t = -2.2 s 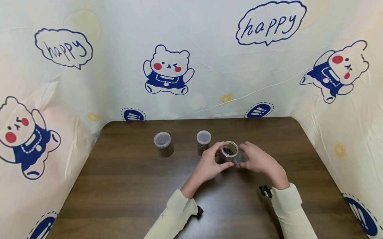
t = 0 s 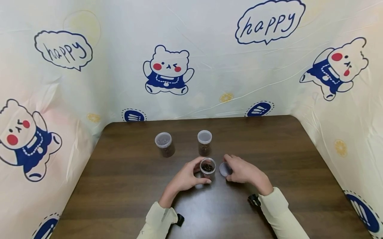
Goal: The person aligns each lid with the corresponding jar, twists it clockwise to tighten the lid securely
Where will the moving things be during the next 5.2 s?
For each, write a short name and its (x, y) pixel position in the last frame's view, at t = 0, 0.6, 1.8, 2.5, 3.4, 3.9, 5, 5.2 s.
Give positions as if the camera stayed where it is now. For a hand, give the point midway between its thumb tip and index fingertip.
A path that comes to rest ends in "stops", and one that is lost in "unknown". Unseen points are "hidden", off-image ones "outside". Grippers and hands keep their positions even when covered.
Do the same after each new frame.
round translucent plastic lid: (226, 169) (227, 167) (226, 158) (216, 157) (207, 165) stops
right hand: (220, 171) (221, 168) (217, 160) (209, 158) (200, 166) stops

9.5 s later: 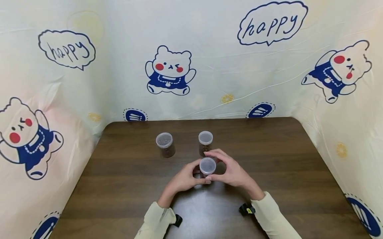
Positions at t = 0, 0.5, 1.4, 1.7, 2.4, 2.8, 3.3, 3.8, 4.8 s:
clear jar with dark contents: (206, 173) (206, 172) (206, 172) (207, 172) (207, 172) (207, 172) (206, 172) (206, 172) (218, 163)
round translucent plastic lid: (208, 165) (208, 165) (207, 165) (207, 165) (208, 166) (207, 165) (207, 164) (207, 165) (220, 157)
left hand: (205, 174) (206, 174) (206, 173) (206, 174) (206, 173) (206, 174) (205, 174) (204, 175) (214, 165)
right hand: (200, 167) (201, 167) (199, 166) (201, 166) (201, 167) (200, 167) (199, 166) (199, 170) (212, 162)

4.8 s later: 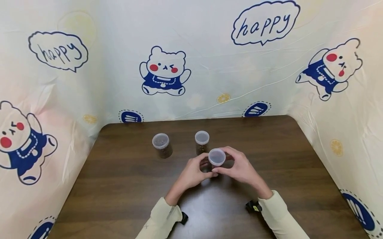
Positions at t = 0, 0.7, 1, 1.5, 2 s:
clear jar with dark contents: (215, 163) (230, 152) (233, 148) (238, 143) (238, 142)
round translucent plastic lid: (217, 157) (233, 146) (236, 142) (241, 137) (241, 136)
left hand: (211, 165) (225, 155) (229, 151) (233, 146) (233, 145)
right hand: (208, 161) (224, 150) (228, 146) (234, 141) (234, 140)

